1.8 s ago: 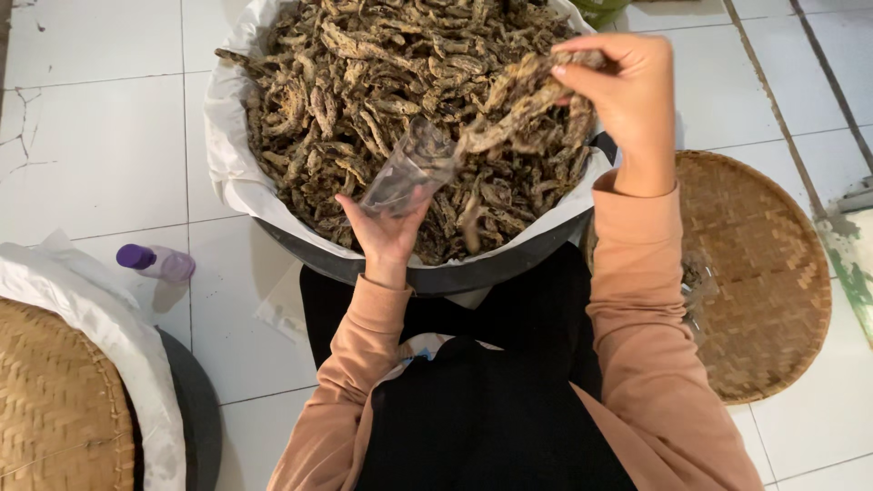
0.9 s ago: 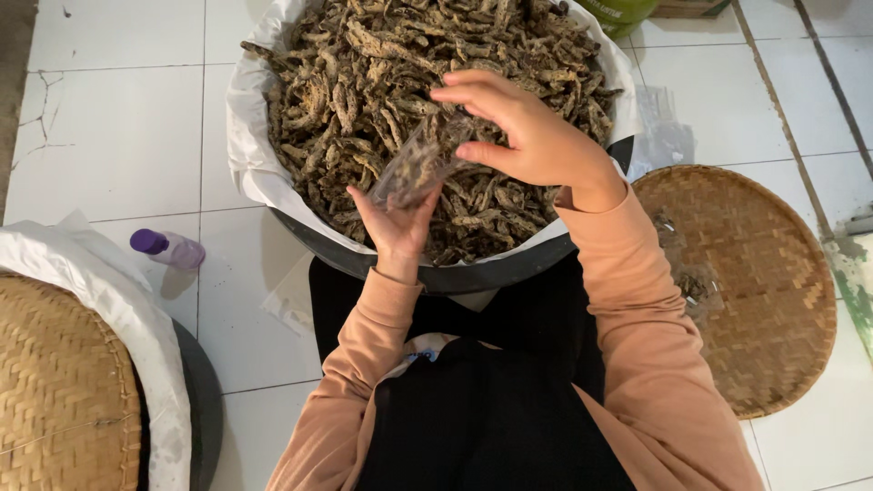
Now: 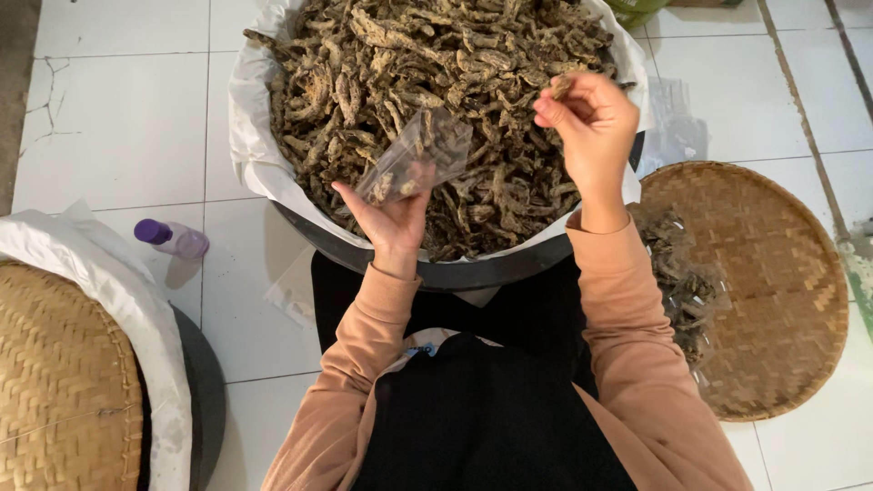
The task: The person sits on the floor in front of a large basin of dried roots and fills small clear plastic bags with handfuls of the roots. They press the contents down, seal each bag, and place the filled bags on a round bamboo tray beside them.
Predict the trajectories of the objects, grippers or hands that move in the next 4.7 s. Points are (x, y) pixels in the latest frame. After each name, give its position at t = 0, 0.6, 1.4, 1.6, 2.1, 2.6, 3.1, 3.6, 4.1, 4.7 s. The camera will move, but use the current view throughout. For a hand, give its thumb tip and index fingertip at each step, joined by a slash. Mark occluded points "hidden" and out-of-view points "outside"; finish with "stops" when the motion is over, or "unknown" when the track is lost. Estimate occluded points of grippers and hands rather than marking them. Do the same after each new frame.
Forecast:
small clear plastic bag: (416, 160) (417, 165) (423, 170) (444, 172) (426, 195) (418, 182) (406, 180) (406, 174) (401, 176) (409, 168)
handful of dried roots: (402, 175) (402, 181) (410, 187) (425, 191) hidden hidden hidden hidden hidden hidden
long dried root: hidden hidden (542, 142) (580, 136) (440, 201) (434, 190) (426, 184) hidden hidden hidden
knobbly dried root: hidden hidden hidden hidden hidden hidden hidden hidden (473, 205) (501, 170)
left hand: (332, 188)/(385, 154) (333, 192)/(388, 159) (346, 196)/(395, 171) (365, 196)/(416, 169) (341, 195)/(381, 154) (364, 189)/(383, 164) (354, 183)/(378, 156) (367, 167)/(380, 157) (361, 177)/(374, 165) (372, 184)/(387, 171)
right hand: (533, 106)/(538, 89) (490, 207)/(503, 147) (511, 180)/(522, 156) (534, 150)/(570, 131) (482, 184)/(501, 154) (461, 232)/(463, 198) (459, 228)/(467, 217) (468, 196)/(456, 174) (484, 214)/(479, 200) (520, 207)/(534, 182)

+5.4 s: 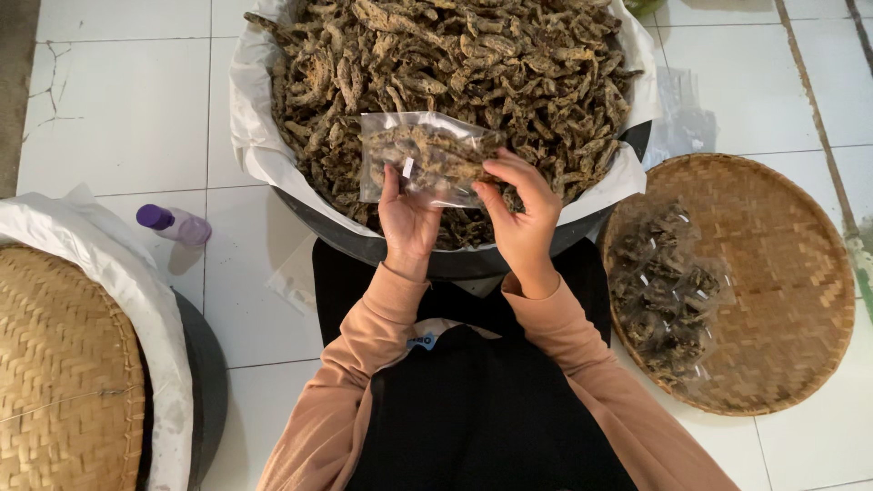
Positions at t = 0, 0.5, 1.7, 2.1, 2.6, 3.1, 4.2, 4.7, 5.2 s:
small clear plastic bag: (428, 160) (431, 152) (412, 155) (428, 142) (401, 152) (426, 152) (695, 276) (696, 263) hidden
thin dried root: hidden hidden (502, 174) (468, 142) hidden hidden hidden hidden hidden
curved dried root: hidden hidden hidden hidden (493, 154) (490, 178) hidden hidden hidden
left hand: (387, 171)/(409, 152) (390, 174)/(415, 152) (373, 165)/(396, 144) (389, 144)/(416, 142) (363, 153)/(385, 138) (379, 157)/(407, 137) (269, 228)/(233, 217) (298, 248)/(293, 253) (371, 218)/(331, 198)
right hand: (476, 188)/(489, 172) (488, 174)/(507, 167) (520, 200)/(522, 196) (511, 170)/(502, 157) (536, 178)/(544, 169) (533, 191)/(542, 186) (723, 233)/(741, 240) (707, 239)/(735, 245) (529, 177)/(557, 137)

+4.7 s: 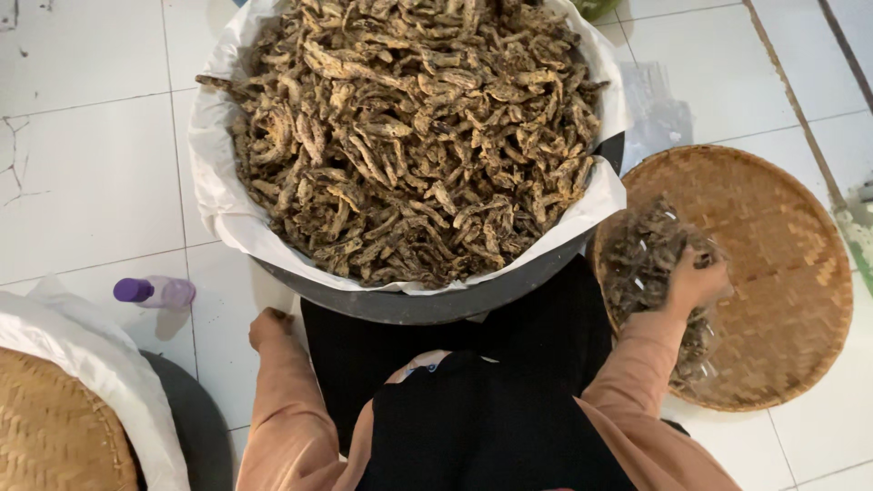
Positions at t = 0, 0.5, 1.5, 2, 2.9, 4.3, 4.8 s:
small clear plastic bag: hidden (333, 229) (396, 264) (355, 210) (389, 248) (392, 170) (384, 178)
small bunch of dried roots: hidden hidden hidden hidden hidden (436, 81) (408, 153)
left hand: (285, 293)/(280, 299) (350, 268)/(305, 256) (350, 256)/(339, 285) (384, 224)/(371, 237) (362, 249)/(320, 180) (329, 211)/(366, 185) (316, 220)/(352, 180)
right hand: (694, 232)/(722, 234) (503, 214)/(526, 169) (504, 174)/(530, 143) (418, 278)/(405, 239) (381, 291)/(355, 236) (454, 54)/(464, 22) (416, 171)/(414, 126)

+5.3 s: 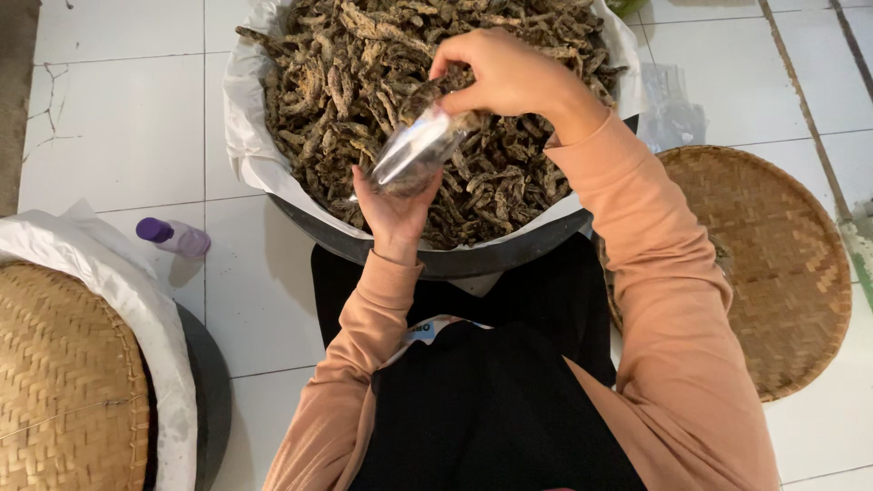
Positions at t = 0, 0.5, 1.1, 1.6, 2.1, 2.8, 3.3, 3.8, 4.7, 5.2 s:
small clear plastic bag: (413, 150) (392, 137) (386, 138) (371, 143) (389, 142) (420, 148) (407, 152) (391, 149) (417, 148) (413, 145)
small bunch of dried roots: (430, 120) (395, 169) (385, 165) (366, 170) (376, 172) hidden hidden hidden hidden hidden
short dried root: hidden (451, 72) (398, 118) hidden hidden hidden hidden hidden hidden hidden
clump of dried roots: hidden hidden hidden (449, 73) (467, 61) (483, 101) (426, 94) (405, 145) (407, 161) hidden
bent dried root: hidden hidden hidden hidden hidden hidden hidden (485, 54) (458, 118) (436, 125)
left hand: (353, 171)/(391, 146) (337, 183)/(372, 150) (326, 175)/(362, 140) (313, 182)/(348, 152) (329, 179)/(365, 156) (351, 170)/(392, 146) (349, 179)/(385, 156) (328, 177)/(364, 144) (347, 178)/(383, 150) (344, 170)/(379, 144)
right hand: (440, 112)/(437, 81) (457, 52)/(459, 38) (415, 92)/(395, 80) (434, 126)/(412, 51) (475, 53)/(472, 32) (483, 86)/(463, 62) (440, 90)/(417, 59) (464, 91)/(463, 49) (497, 108)/(488, 105) (475, 162)/(450, 139)

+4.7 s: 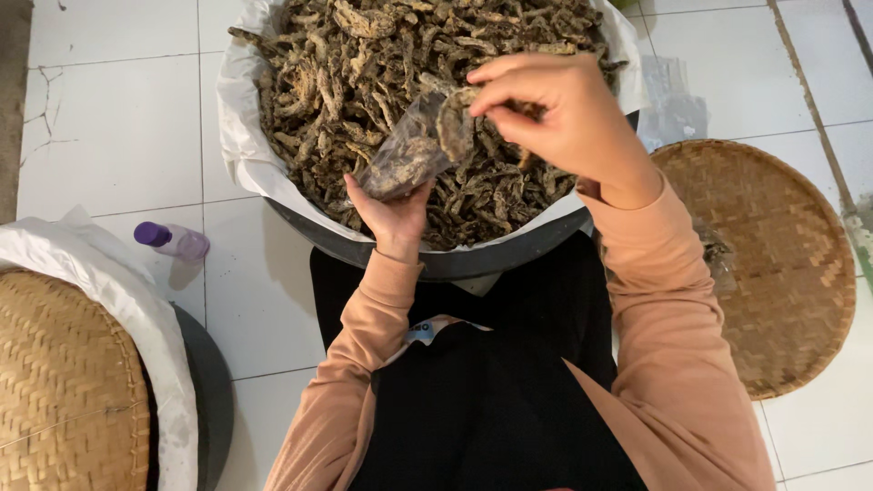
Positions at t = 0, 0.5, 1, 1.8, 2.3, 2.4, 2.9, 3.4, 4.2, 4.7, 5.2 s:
small clear plastic bag: (415, 147) (410, 146) (390, 159) (404, 157) (393, 158) (400, 161) (395, 161) (420, 155) (545, 173) (759, 359) (717, 361)
bent dried root: (454, 120) (432, 126) (421, 162) (425, 167) (419, 171) hidden hidden hidden hidden hidden hidden
slender dried root: hidden hidden hidden hidden hidden hidden (552, 80) (481, 170) hidden hidden hidden
left hand: (344, 179)/(381, 150) (341, 171)/(376, 144) (336, 160)/(360, 138) (337, 160)/(367, 133) (337, 167)/(367, 141) (343, 165)/(371, 140) (350, 161)/(369, 142) (374, 160)/(397, 142) (550, 213)/(559, 193) (311, 261)/(280, 257) (304, 276)/(298, 283)
right hand: (494, 109)/(484, 106) (472, 163)/(446, 140) (454, 174)/(454, 161) (443, 174)/(454, 155) (448, 197)/(437, 180) (440, 202)/(429, 189) (530, 92)/(535, 66) (505, 178)/(504, 169) (550, 260)/(581, 208) (700, 345)/(763, 349) (701, 366)/(725, 369)

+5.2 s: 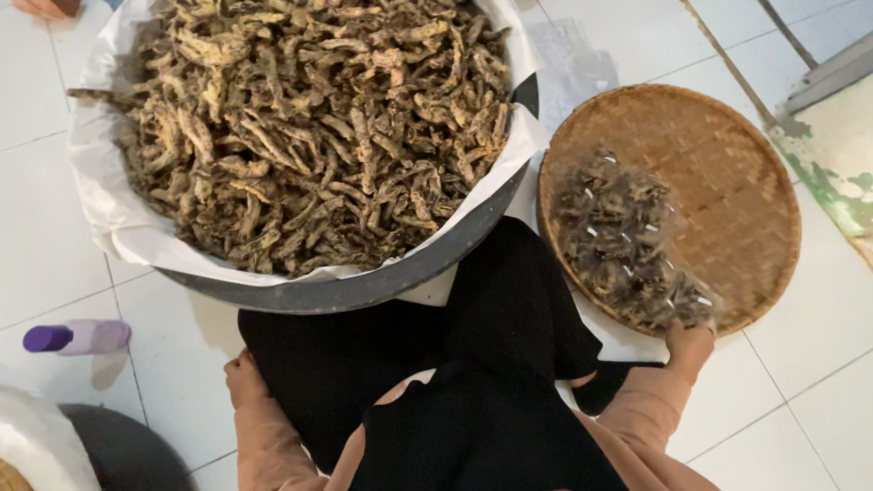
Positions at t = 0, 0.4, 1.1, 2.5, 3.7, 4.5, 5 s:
small clear plastic bag: (686, 300) (716, 304) stops
stack of empty clear plastic bags: (576, 65) (576, 65) (576, 65) (576, 65) (565, 95) (581, 98) (636, 127)
left hand: (244, 331)/(243, 339) (309, 416)/(289, 389) (286, 330)/(281, 299) (553, 119)/(520, 111) (517, 120)/(500, 111) (534, 112)/(528, 92) (572, 165)/(568, 152)
right hand: (672, 310)/(695, 306) (655, 239)/(681, 226) (556, 203)/(567, 180) (555, 156)/(554, 159) (563, 208)/(560, 193) (566, 193)/(564, 177) (575, 170)/(578, 156)

